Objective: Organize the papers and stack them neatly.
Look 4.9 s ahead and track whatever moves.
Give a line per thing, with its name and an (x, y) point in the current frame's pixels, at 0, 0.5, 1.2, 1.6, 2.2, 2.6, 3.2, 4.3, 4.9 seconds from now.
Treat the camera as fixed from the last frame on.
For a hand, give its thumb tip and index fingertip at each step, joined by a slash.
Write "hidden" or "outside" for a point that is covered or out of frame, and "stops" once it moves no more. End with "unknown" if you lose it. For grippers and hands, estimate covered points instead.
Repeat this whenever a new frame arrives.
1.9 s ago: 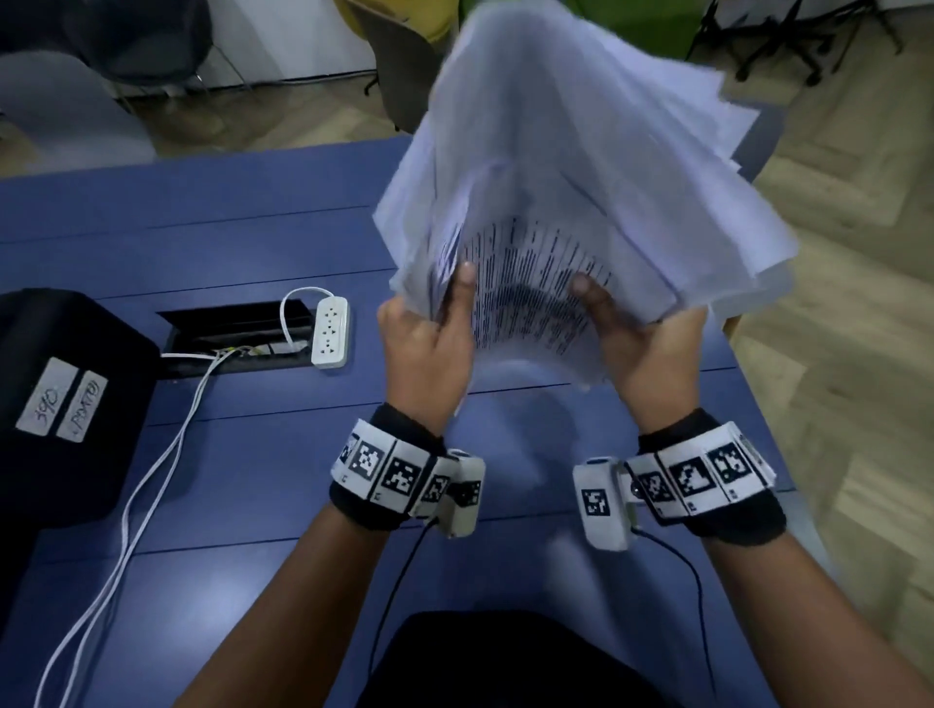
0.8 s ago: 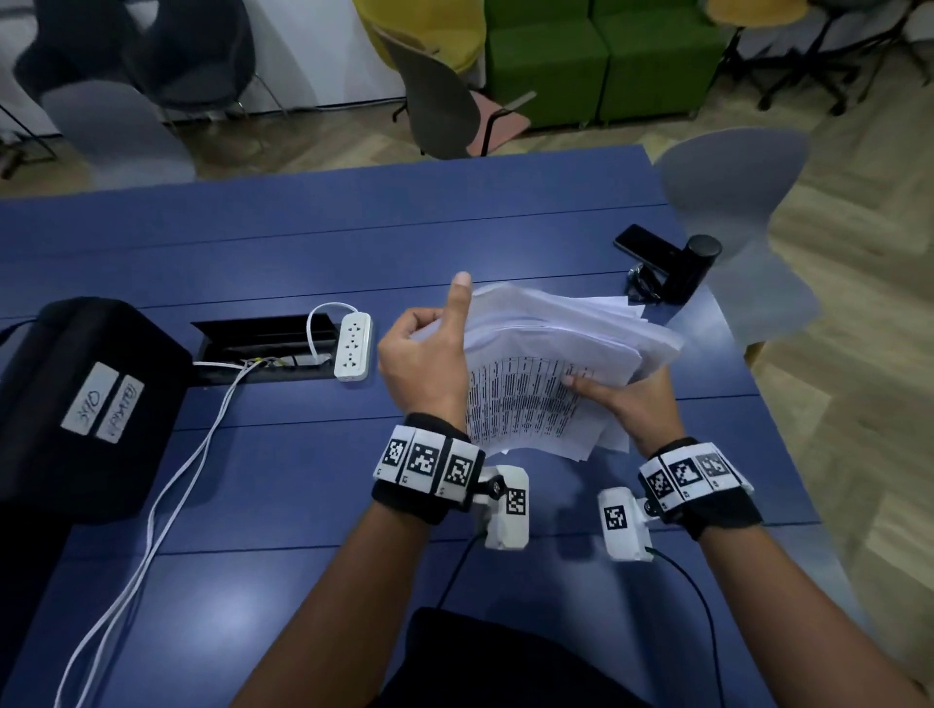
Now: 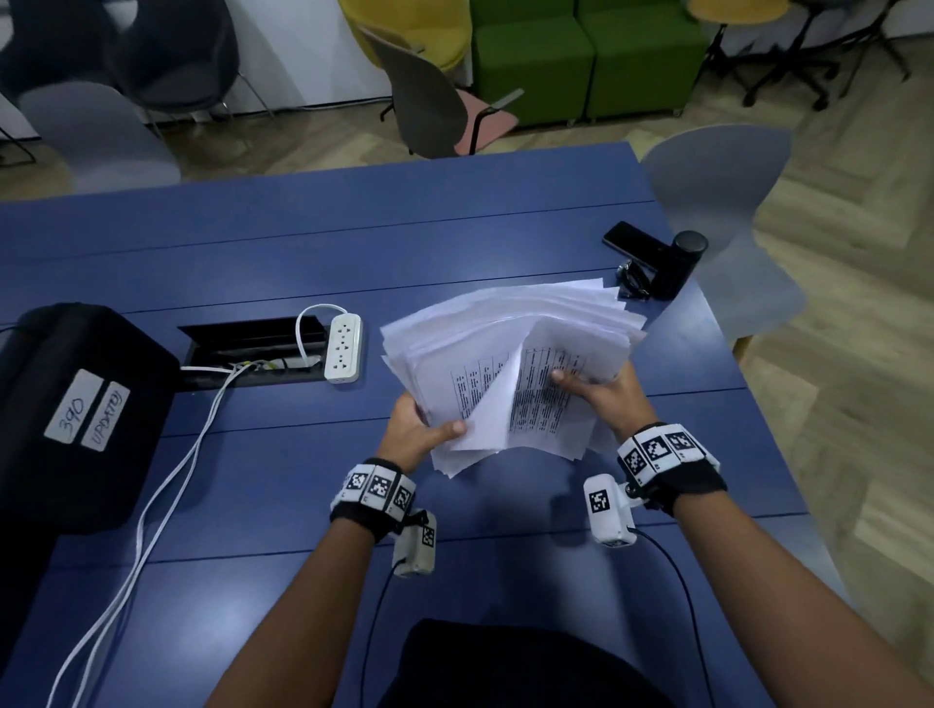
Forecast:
stack of printed white papers: (514, 372) (529, 372) (524, 375) (514, 384) (514, 388) (517, 380) (529, 387) (518, 399) (536, 405)
left hand: (473, 422)/(455, 384) (494, 396)/(467, 384) (481, 375)/(472, 346) (472, 367)/(460, 342) (429, 314)/(422, 365) (476, 386)/(461, 355) (479, 372)/(470, 342) (438, 433)/(431, 417) (437, 431)/(433, 408)
right hand: (552, 377)/(561, 345) (565, 375)/(577, 356) (563, 379)/(575, 339) (561, 378)/(568, 342) (589, 304)/(599, 346) (552, 383)/(568, 355) (558, 391)/(572, 383) (601, 435)/(610, 412) (646, 448)/(649, 442)

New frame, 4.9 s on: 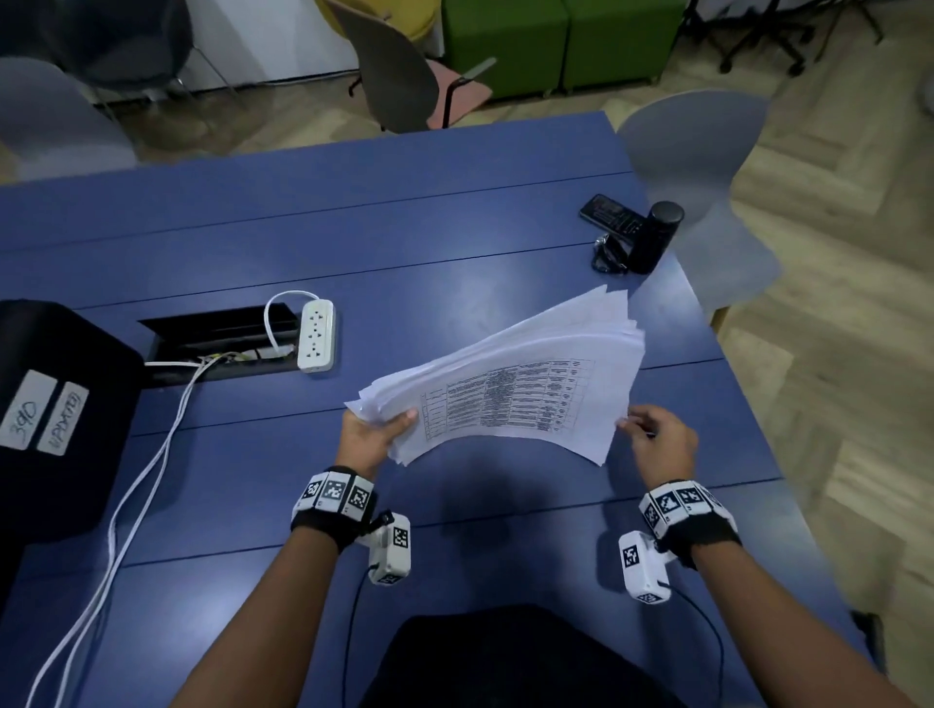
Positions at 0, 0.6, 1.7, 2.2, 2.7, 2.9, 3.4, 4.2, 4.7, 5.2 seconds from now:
stack of printed white papers: (514, 385) (493, 414) (474, 369) (492, 400) (491, 373) (497, 393) (504, 399) stops
left hand: (413, 418)/(408, 394) (400, 417)/(402, 415) (362, 389)/(368, 367) (402, 426)/(398, 401) (404, 383)/(396, 367) (411, 403)/(399, 386) (396, 374)/(396, 402) (430, 423)/(414, 404) (417, 413)/(402, 394) (429, 403)/(422, 390)
right hand: (624, 423)/(628, 417) (622, 443)/(610, 442) (589, 374)/(598, 355) (577, 413)/(592, 385) (565, 387)/(584, 366) (569, 410)/(587, 389) (613, 360)/(610, 376) (578, 417)/(596, 390) (585, 412)/(603, 388) (527, 397)/(534, 339)

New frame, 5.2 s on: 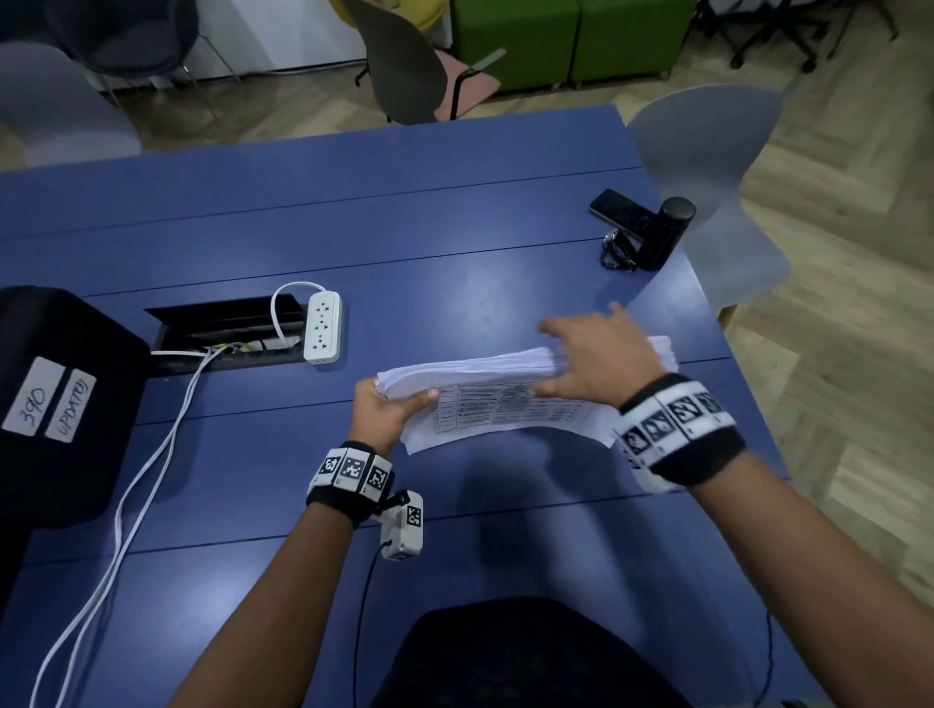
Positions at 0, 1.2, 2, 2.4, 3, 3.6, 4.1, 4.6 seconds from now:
stack of printed white papers: (511, 394) (517, 373) (524, 389) (520, 385) (514, 391) (505, 378) (517, 278) (516, 345)
left hand: (437, 397)/(430, 384) (475, 395)/(464, 373) (475, 372)/(461, 347) (454, 333)/(457, 343) (441, 325)/(444, 346) (455, 276)/(435, 328) (440, 190)/(432, 228) (442, 265)/(440, 303)
right hand: (537, 393)/(544, 335) (556, 403)/(563, 373) (567, 383)/(578, 343) (586, 324)/(582, 321) (569, 323)/(571, 335) (539, 335)/(559, 298) (554, 282)/(590, 257) (535, 365)/(550, 340)

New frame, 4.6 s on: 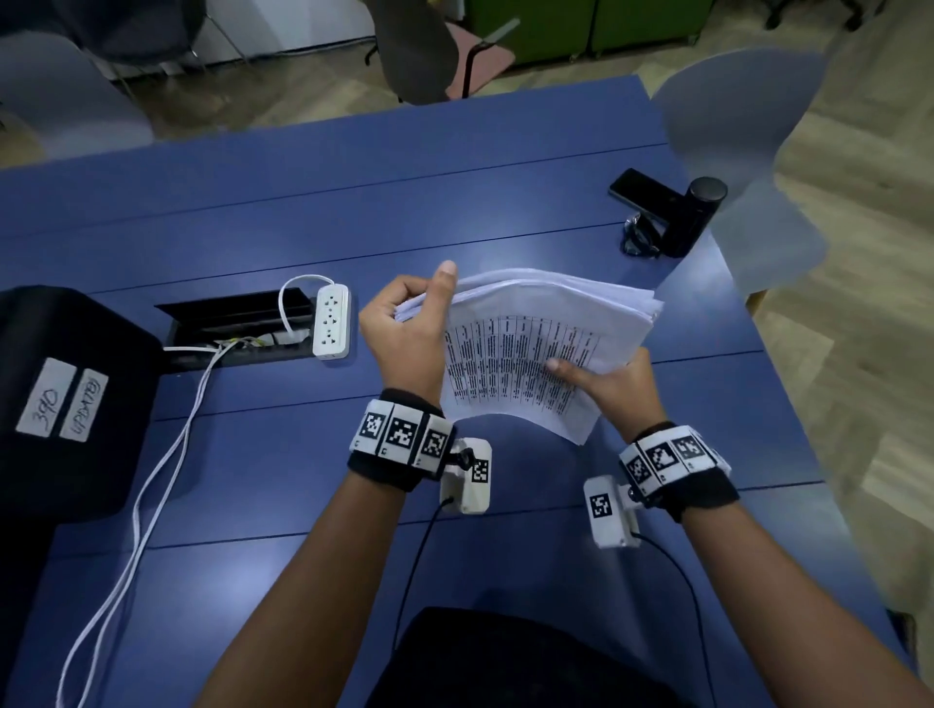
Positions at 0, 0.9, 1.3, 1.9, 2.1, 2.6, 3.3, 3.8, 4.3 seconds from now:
stack of printed white papers: (528, 347) (531, 374) (513, 356) (523, 286) (525, 318) (516, 378) stops
left hand: (446, 263)/(445, 305) (435, 285)/(447, 318) (495, 333)/(463, 334) (410, 321)/(399, 285) (415, 341)/(395, 310) (430, 400)/(423, 382) stops
right hand: (549, 367)/(565, 339) (548, 360)/(570, 374) (558, 338)/(549, 334) (622, 316)/(648, 268) (617, 339)/(637, 309) (593, 404)/(608, 369) (630, 318)/(615, 338) (616, 337)/(631, 326) (609, 327)/(630, 324)

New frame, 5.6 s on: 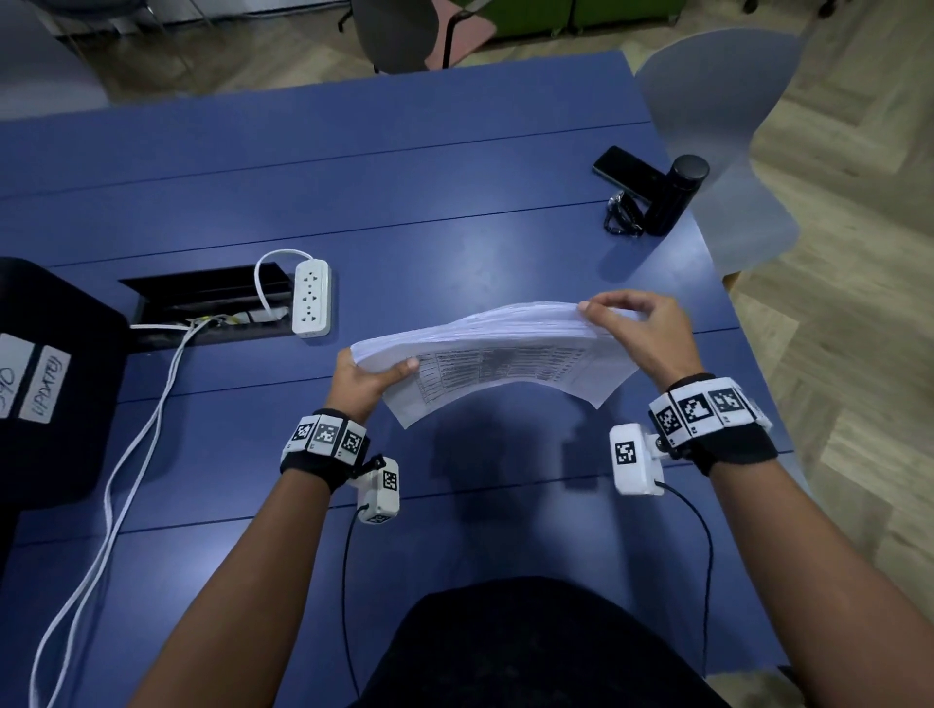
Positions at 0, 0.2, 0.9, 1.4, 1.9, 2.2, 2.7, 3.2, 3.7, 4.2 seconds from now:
stack of printed white papers: (499, 350) (502, 360) (523, 249) (520, 322) (512, 308) (516, 309) (500, 324) (484, 305) (518, 338) (520, 350)
left hand: (419, 366)/(404, 350) (428, 350)/(421, 333) (458, 285)/(440, 270) (474, 312)/(459, 288) (460, 248)/(444, 288) (467, 246)/(460, 266) (471, 277)/(469, 271) (374, 287)/(381, 259) (438, 367)/(430, 350) (444, 300)/(435, 293)
right hand: (580, 302)/(592, 306) (526, 349)/(545, 309) (570, 282)/(577, 271) (559, 320)/(576, 287) (568, 255)/(578, 262) (581, 230)/(583, 251) (490, 288)/(510, 270) (585, 315)/(600, 282) (586, 372)/(607, 351) (571, 399)/(576, 407)

